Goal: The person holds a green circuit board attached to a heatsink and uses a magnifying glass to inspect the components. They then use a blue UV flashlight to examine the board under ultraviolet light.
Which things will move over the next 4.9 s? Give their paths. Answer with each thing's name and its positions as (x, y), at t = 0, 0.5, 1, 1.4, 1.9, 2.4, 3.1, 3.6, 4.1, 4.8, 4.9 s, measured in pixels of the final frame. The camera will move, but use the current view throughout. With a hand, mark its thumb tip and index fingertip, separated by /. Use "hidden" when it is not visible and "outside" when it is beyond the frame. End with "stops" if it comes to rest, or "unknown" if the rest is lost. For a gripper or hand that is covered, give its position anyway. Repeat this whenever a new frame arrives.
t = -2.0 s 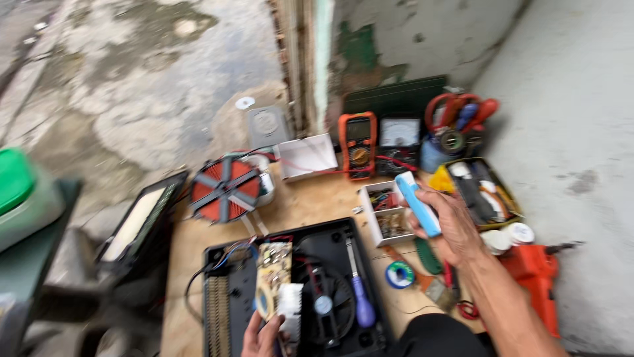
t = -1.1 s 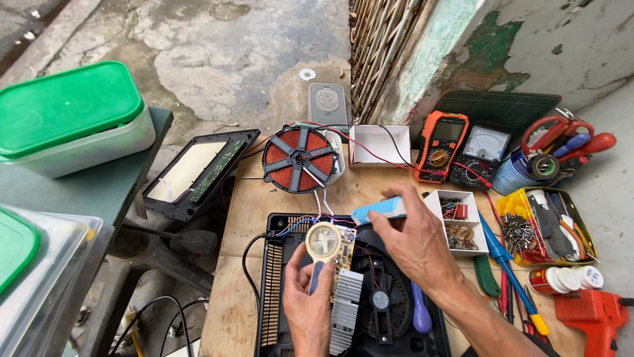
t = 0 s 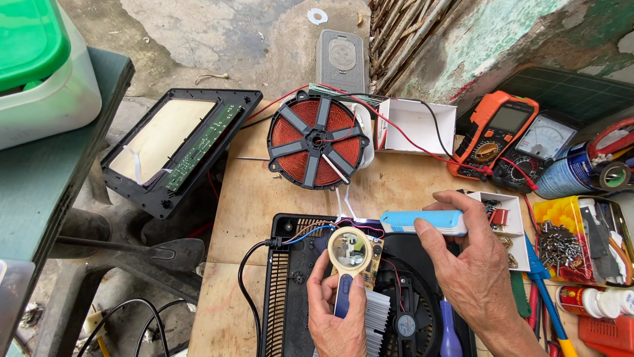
right hand: (424, 230)/(438, 204) (414, 234)/(425, 208) stops

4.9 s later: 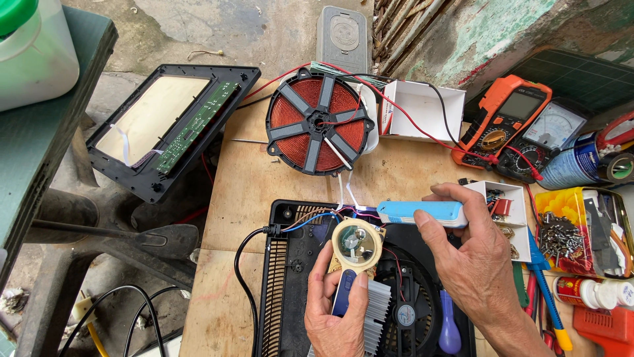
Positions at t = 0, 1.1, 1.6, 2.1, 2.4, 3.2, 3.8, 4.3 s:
blue and white UV flashlight: (421, 213) (424, 213) (425, 214) (429, 212) (501, 186) outside outside (566, 213)
cream magnifying glass with blue handle: (354, 256) (354, 255) (354, 255) (345, 251) (300, 245) (297, 293) (311, 290) (309, 291)
left hand: (364, 280)/(328, 249) (365, 279)/(330, 246) (365, 279)/(330, 246) (358, 276)/(319, 246) (311, 270)/(282, 249) (311, 326)/(297, 311) (300, 339)/(278, 301) outside/(319, 340)
right hand: (424, 222)/(435, 197) (427, 223)/(439, 198) (428, 223)/(440, 198) (432, 222)/(444, 198) (531, 202)/(535, 202) outside outside (581, 200)/(556, 218)

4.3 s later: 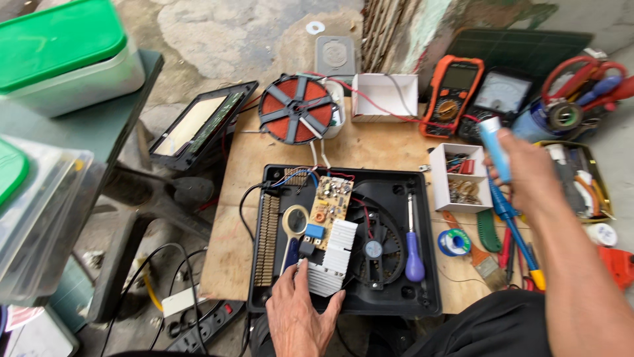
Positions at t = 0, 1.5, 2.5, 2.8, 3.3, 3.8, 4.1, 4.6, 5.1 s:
blue and white UV flashlight: (495, 150) (481, 174) stops
cream magnifying glass with blue handle: (294, 229) (399, 211) (362, 217) (361, 210) (390, 193) (383, 177) (362, 190) (359, 193) (356, 196)
circuit board with heatsink: (331, 232) (331, 232) (327, 226) (334, 226) (343, 223) (356, 214) (341, 207) (342, 204) (332, 211)
left hand: (342, 299)/(304, 266) (394, 277)/(386, 254) (320, 236)/(311, 228) (311, 230)/(319, 232) (312, 231)/(310, 222) (342, 233)/(342, 220) (342, 229)/(327, 203) (355, 232)/(337, 207) (328, 226)/(318, 215)
right hand: (502, 135)/(490, 155) (375, 231)/(369, 232) (351, 233)/(345, 241) (352, 228)/(351, 243) (373, 210)/(377, 228) (381, 196)/(371, 197) (347, 198)/(353, 223) (353, 215)/(337, 216) (338, 208)/(342, 225)

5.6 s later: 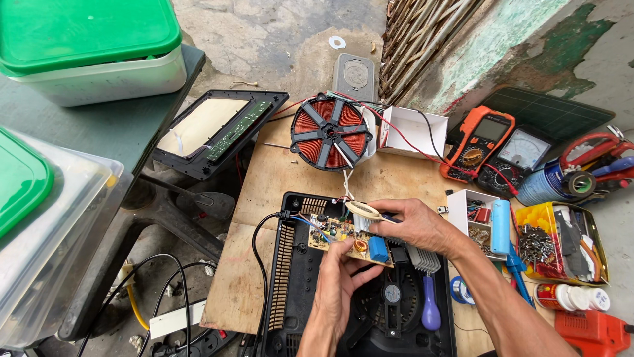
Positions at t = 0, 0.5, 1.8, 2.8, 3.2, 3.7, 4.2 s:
cream magnifying glass with blue handle: (369, 211) (362, 204) (353, 238) stops
circuit board with heatsink: (367, 241) (359, 231) (337, 216) stops
left hand: (349, 244)/(361, 239) (363, 246)/(352, 225) (357, 238)/(329, 212) (356, 238)/(331, 215) stops
right hand: (370, 234)/(358, 215) (367, 226)/(355, 208) (354, 255)/(347, 237) (351, 257)/(344, 238) stops

